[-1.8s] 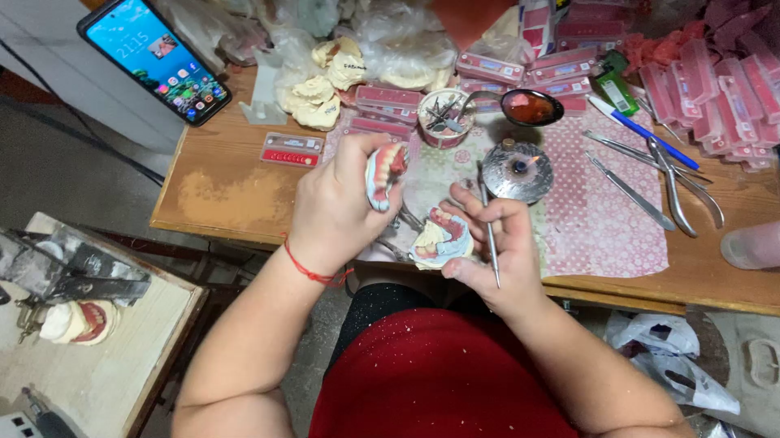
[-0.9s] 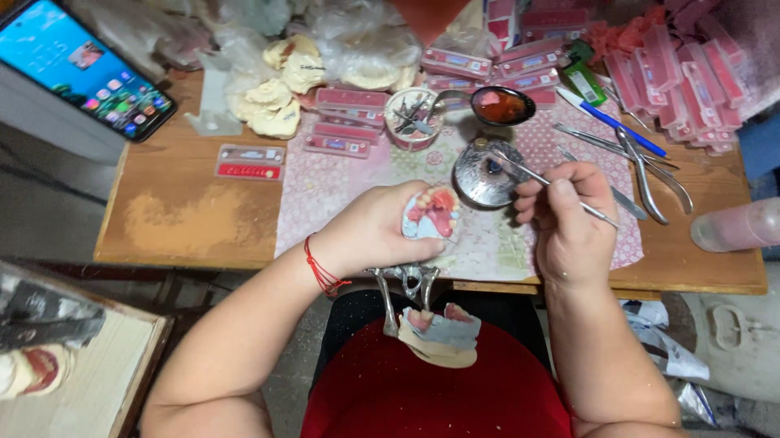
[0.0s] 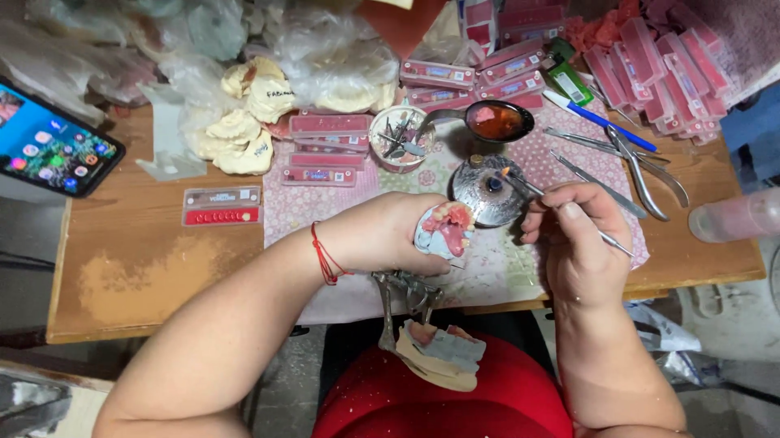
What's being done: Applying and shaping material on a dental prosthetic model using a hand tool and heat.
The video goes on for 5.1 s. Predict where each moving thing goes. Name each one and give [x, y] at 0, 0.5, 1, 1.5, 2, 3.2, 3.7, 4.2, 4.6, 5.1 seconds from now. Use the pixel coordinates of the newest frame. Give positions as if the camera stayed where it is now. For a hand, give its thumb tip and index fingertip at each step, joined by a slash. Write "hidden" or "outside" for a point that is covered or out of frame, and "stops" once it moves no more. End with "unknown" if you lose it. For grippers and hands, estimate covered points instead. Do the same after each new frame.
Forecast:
metal wax spatula: [567, 213] [555, 216] [554, 218] [557, 220] [555, 222] [555, 223] [555, 224] [555, 223] [459, 247] [442, 249]
left hand: [449, 270]/[452, 225] [451, 275]/[455, 231] [447, 286]/[457, 241] [449, 280]/[448, 240] [448, 283]/[450, 239] [447, 283]/[451, 238] [449, 284]/[453, 240] [456, 296]/[452, 254] [452, 287]/[455, 252] [444, 284]/[446, 252]
right hand: [564, 206]/[550, 203] [549, 222]/[542, 210] [549, 222]/[541, 209] [551, 223]/[543, 213] [548, 226]/[540, 217] [546, 224]/[539, 215] [546, 225]/[539, 218] [544, 228]/[538, 219] [478, 294]/[467, 271] [458, 296]/[447, 273]

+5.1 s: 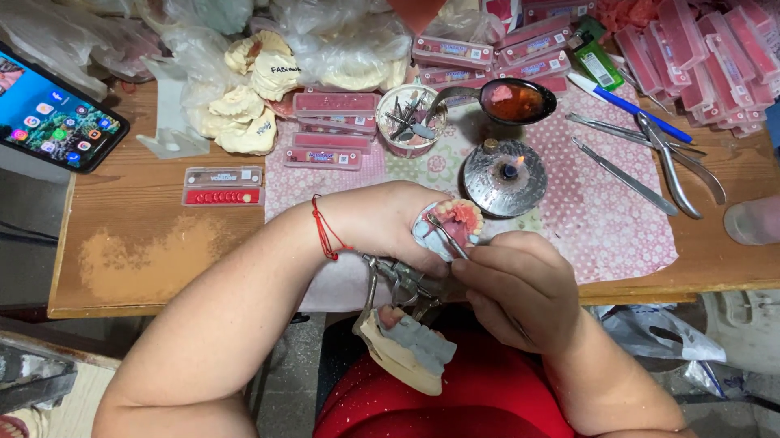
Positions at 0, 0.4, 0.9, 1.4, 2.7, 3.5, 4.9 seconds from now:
metal wax spatula: [450, 240] [449, 238] [450, 239] [454, 234] [603, 170] [472, 251] [461, 247]
right hand: [465, 291]/[455, 265] [465, 288]/[453, 262] [465, 284]/[452, 261] [472, 279]/[458, 261] [611, 170]/[596, 156] [494, 284]/[479, 272] [490, 284]/[473, 274]

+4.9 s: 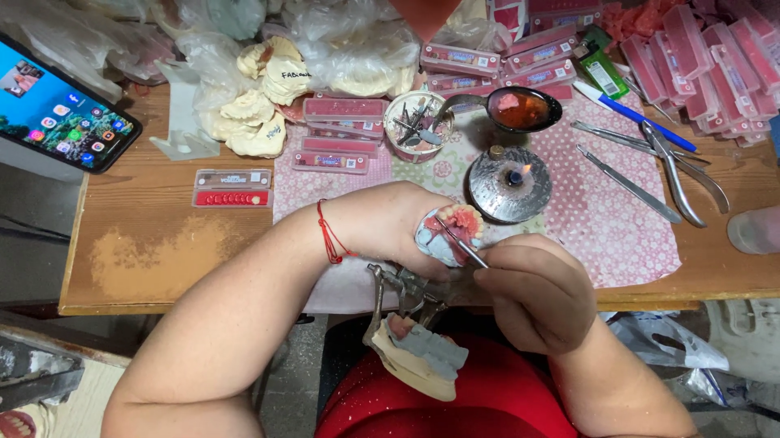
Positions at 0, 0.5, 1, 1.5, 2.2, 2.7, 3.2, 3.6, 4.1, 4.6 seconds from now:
metal wax spatula: [466, 248] [465, 249] [457, 249] [466, 257] [584, 211] [582, 211] [585, 215] [585, 215] [578, 253] [480, 262]
left hand: [458, 286]/[463, 243] [458, 288]/[461, 244] [457, 286]/[458, 246] [453, 286]/[458, 244] [438, 279]/[461, 259] [435, 286]/[460, 250] [433, 287]/[463, 252] [435, 287]/[465, 251] [433, 286]/[464, 245] [446, 292]/[460, 245]
right hand: [494, 285]/[477, 276] [492, 289]/[476, 277] [480, 290]/[467, 275] [490, 294]/[473, 282] [588, 216]/[583, 202] [584, 212]/[575, 201] [584, 211]/[576, 205] [583, 212]/[574, 206] [569, 250]/[553, 242] [495, 291]/[474, 276]

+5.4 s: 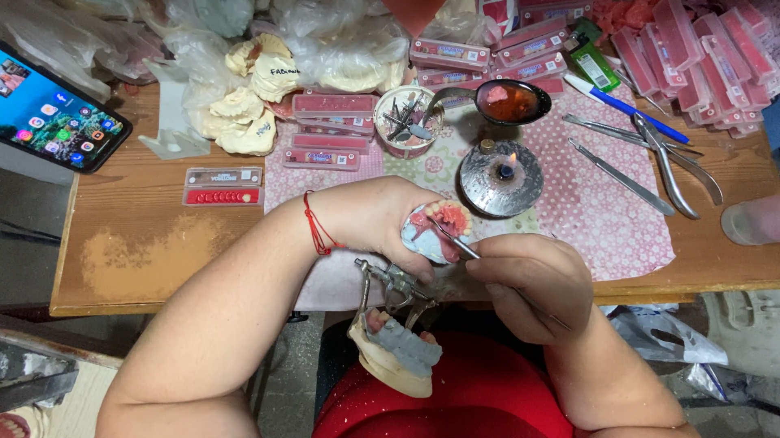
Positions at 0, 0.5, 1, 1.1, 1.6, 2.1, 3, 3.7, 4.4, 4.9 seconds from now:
metal wax spatula: [470, 253] [469, 253] [446, 250] [447, 250] [446, 250] [594, 167] [432, 243] [429, 244] [435, 254] [434, 254]
left hand: [444, 290]/[457, 243] [446, 295]/[457, 246] [440, 288]/[452, 242] [439, 286]/[452, 241] [438, 288]/[452, 242] [426, 286]/[454, 252] [425, 295]/[444, 250] stops
right hand: [491, 279]/[471, 268] [487, 285]/[467, 269] [478, 294]/[460, 279] [478, 295]/[458, 280] [476, 296]/[456, 281] [590, 166]/[573, 141] [466, 289]/[448, 268] [457, 291]/[440, 272] [465, 292]/[446, 282] [466, 299]/[446, 284]

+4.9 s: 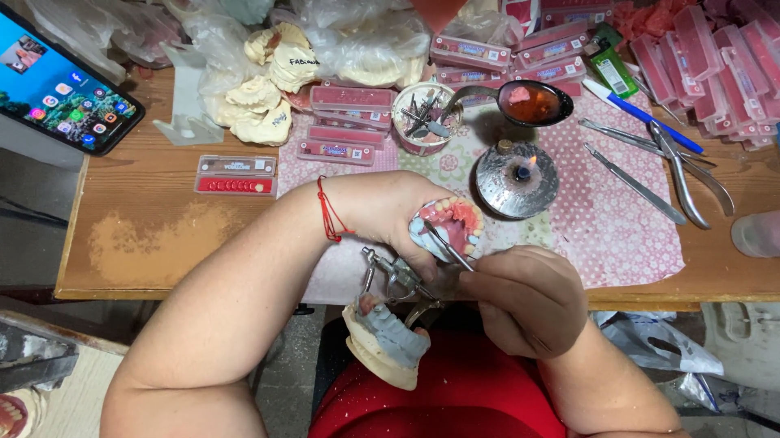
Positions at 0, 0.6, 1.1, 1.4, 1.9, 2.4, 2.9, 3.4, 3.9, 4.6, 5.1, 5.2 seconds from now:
metal wax spatula: [452, 249] [451, 250] [450, 251] [502, 247] [608, 171] [514, 257] [506, 260] [502, 263] [503, 259] [496, 262] stops
left hand: [439, 289]/[456, 247] [435, 283]/[453, 240] [439, 284]/[454, 240] [446, 288]/[460, 242] [425, 282]/[451, 249] [435, 292]/[461, 244] stops
right hand: [483, 296]/[463, 281] [487, 296]/[467, 275] [490, 303]/[467, 281] [524, 280]/[521, 262] [606, 161]/[594, 152] [514, 267]/[498, 257] [508, 271]/[492, 256] [502, 276]/[488, 261] [505, 275]/[492, 255] [501, 282]/[483, 260] [499, 287]/[480, 265] [497, 287]/[478, 266]

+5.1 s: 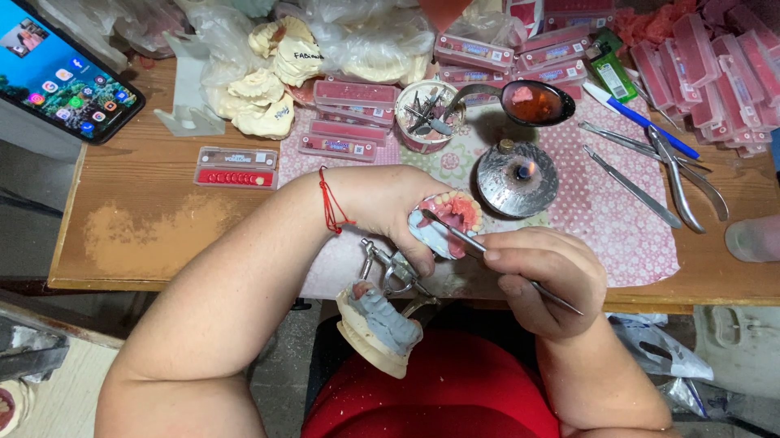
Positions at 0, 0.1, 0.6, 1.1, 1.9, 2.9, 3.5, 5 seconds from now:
metal wax spatula: [500, 260] [499, 262] [500, 264] [505, 263] [627, 171] [473, 246] [468, 238] [622, 185]
right hand: [505, 282]/[485, 260] [502, 281]/[483, 261] [502, 282]/[486, 264] [507, 282]/[490, 265] [628, 164]/[617, 154] [489, 278]/[477, 264] [491, 272]/[473, 261] [625, 193]/[619, 184]

